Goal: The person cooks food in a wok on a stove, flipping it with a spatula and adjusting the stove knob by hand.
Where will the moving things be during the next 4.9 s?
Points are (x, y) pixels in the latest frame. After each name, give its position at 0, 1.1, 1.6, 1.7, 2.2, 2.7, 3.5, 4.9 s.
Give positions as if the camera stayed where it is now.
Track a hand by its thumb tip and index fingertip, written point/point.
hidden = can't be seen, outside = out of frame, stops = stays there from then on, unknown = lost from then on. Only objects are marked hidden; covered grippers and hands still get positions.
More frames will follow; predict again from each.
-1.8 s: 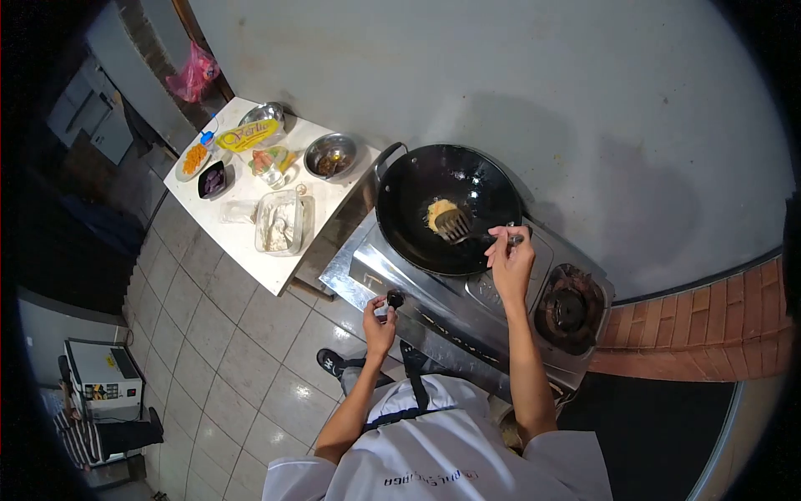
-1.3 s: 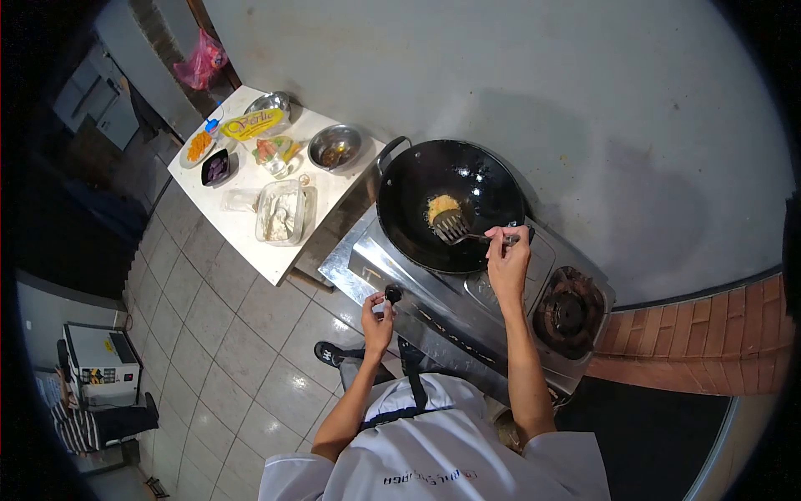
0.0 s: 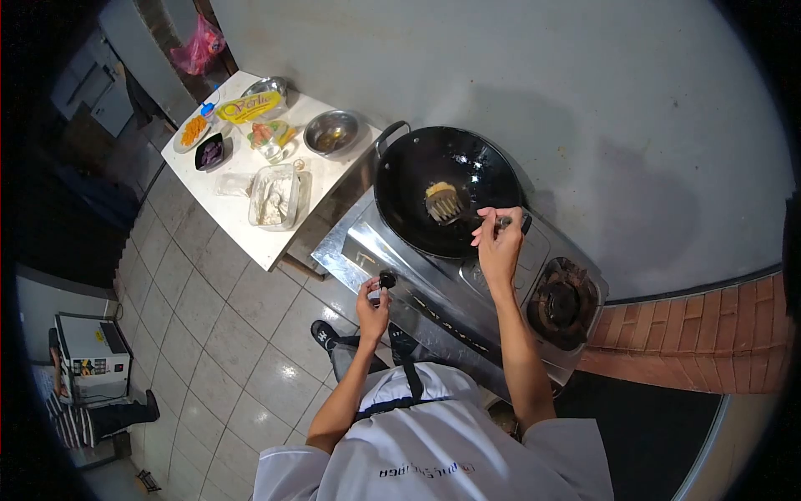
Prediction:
small silver and black lighter-like object: (374, 296) (361, 297) (363, 286) (364, 286) (369, 279) (369, 280) (370, 282) (376, 281)
right hand: (487, 212)/(491, 214) (498, 213)/(500, 215) (493, 220)/(495, 220) (503, 222)/(502, 225) (489, 226)/(490, 229) (488, 225)/(492, 229) (485, 228)/(490, 229) (487, 225)/(496, 226)

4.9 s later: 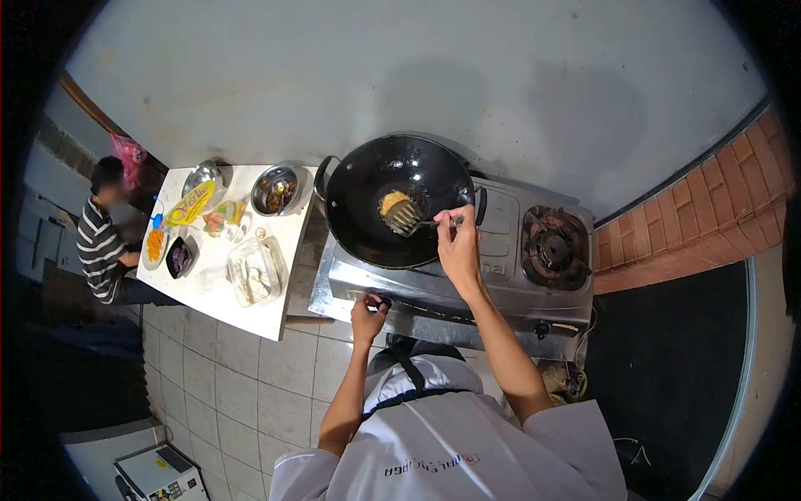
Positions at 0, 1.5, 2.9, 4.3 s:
slotted metal spatula: (421, 220) (417, 221) (387, 225) (396, 219)
golden fritter: (396, 205) (388, 202) (376, 207) (367, 200)
left hand: (383, 305)/(377, 302) (385, 326)/(397, 316) (369, 322)/(384, 304) (370, 320)/(386, 303)
right hand: (443, 219)/(452, 215) (439, 232)/(445, 233) (402, 238)/(408, 243) (413, 223)/(422, 225)

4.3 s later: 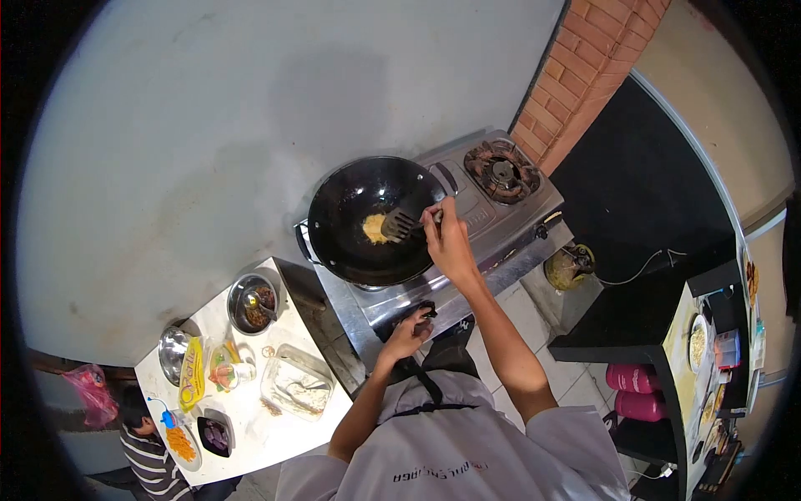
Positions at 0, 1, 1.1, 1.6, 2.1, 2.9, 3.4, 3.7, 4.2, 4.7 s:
slotted metal spatula: (412, 223) (410, 223) (410, 223) (408, 224) (400, 227) (400, 221) (403, 222) (405, 222) (405, 223) (394, 221)
right hand: (428, 216)/(436, 211) (425, 208)/(433, 203) (428, 208)/(436, 205) (424, 208)/(433, 209) (418, 212)/(429, 210) (426, 202)/(432, 204) (423, 207)/(429, 207) (425, 210)/(433, 209) (424, 212)/(431, 211) (412, 211)/(419, 208)

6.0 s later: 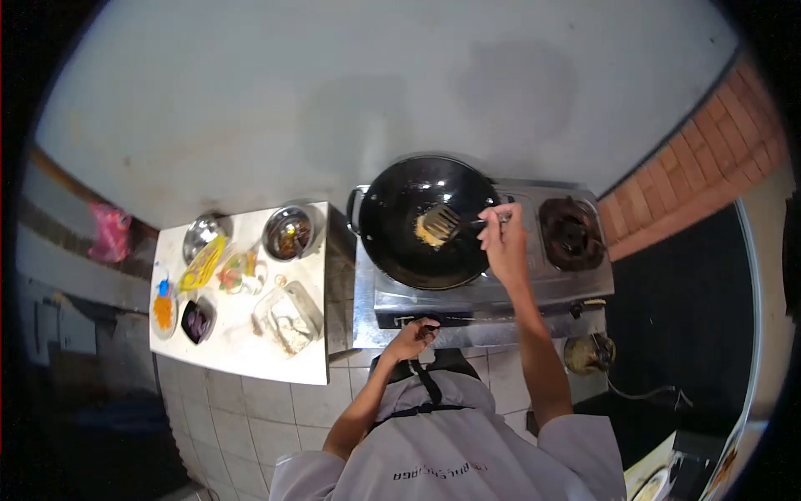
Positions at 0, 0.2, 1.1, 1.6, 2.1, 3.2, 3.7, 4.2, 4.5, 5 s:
slotted metal spatula: (462, 223) (455, 227) (459, 232) (478, 224) (490, 211) (440, 206) (480, 226) (459, 233) stops
right hand: (492, 213)/(494, 214) (483, 219)/(485, 217) (482, 224)/(485, 222) (502, 208)/(503, 207) (501, 197)/(503, 194) (462, 182)/(464, 181) (505, 205)/(502, 209) (479, 228)/(478, 226) stops

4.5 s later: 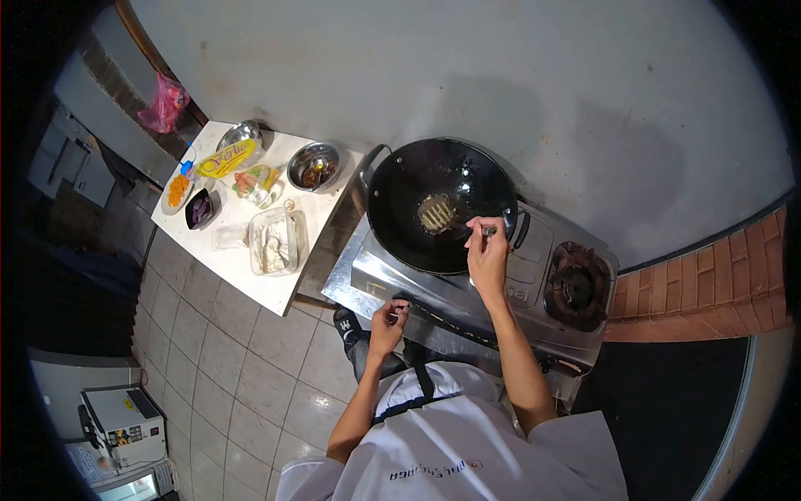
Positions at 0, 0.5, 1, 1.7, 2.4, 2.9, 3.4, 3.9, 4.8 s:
slotted metal spatula: (456, 222) (455, 222) (454, 220) (490, 214) (456, 196) (444, 199) (463, 223) (447, 224) (448, 223)
golden fritter: (436, 214) (435, 214) (433, 217) (435, 218) (412, 206) (413, 219) (433, 217) stops
right hand: (475, 225)/(477, 223) (475, 225)/(479, 223) (478, 215)/(478, 217) (508, 209)/(511, 207) (479, 186)/(482, 183) (470, 194)/(473, 192) (502, 218)/(501, 221) (472, 226)/(478, 226) (475, 224)/(481, 224)

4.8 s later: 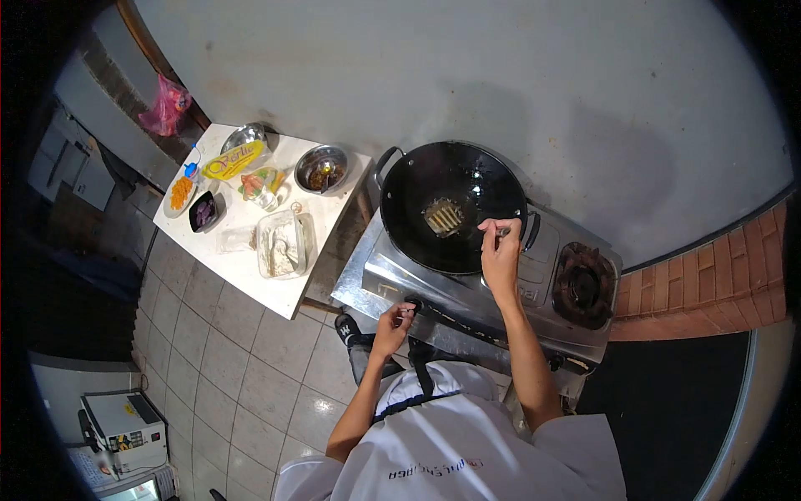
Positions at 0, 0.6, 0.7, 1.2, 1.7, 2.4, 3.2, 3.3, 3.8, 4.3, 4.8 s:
slotted metal spatula: (463, 224) (465, 227) (466, 228) (485, 220) (468, 226) (468, 223) (475, 214) (480, 211) (494, 216) (496, 208) (496, 203)
right hand: (489, 225)/(495, 225) (488, 233)/(494, 232) (488, 233)/(492, 233) (519, 220)/(518, 221) (494, 227)/(494, 228) (497, 226)/(499, 225) (508, 213)/(509, 214) (518, 209)/(519, 210) (514, 206)/(515, 205) (518, 200)/(519, 200) (521, 191)/(522, 188)

